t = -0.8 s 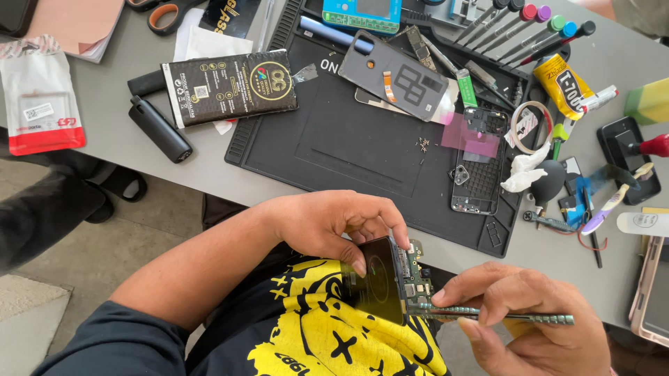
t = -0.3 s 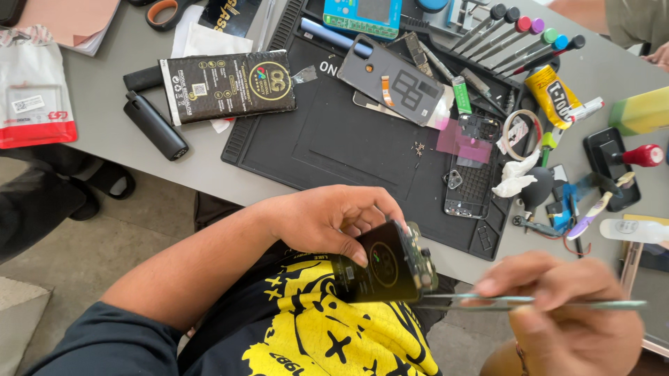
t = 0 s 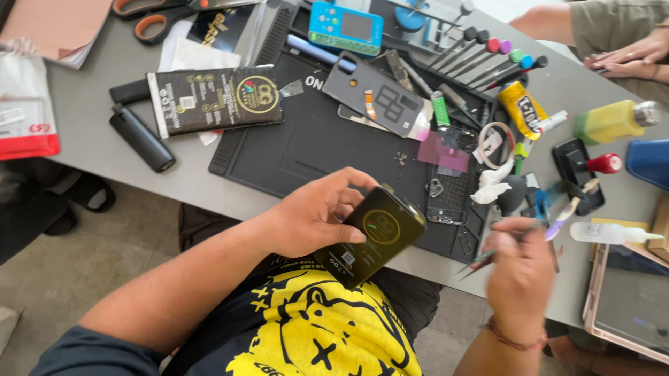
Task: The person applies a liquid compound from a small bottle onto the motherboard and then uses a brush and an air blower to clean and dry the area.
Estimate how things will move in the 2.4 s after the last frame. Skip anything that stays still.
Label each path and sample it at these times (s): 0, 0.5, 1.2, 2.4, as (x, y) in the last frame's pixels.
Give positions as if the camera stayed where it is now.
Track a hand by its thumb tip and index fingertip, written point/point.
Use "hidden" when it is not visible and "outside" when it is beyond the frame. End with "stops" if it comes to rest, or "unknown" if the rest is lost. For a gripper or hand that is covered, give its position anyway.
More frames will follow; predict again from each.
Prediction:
opened smartphone: (371, 236) (359, 244) (392, 286) (388, 303)
metal tweezers: (500, 251) (531, 220) (561, 233) (561, 233)
left hand: (366, 244)/(377, 200) (352, 253)/(363, 195) (380, 303)/(376, 312) (374, 318)/(378, 319)
right hand: (506, 244)/(500, 239) (505, 233)/(532, 216) (410, 336)/(412, 340) (402, 344)/(402, 339)

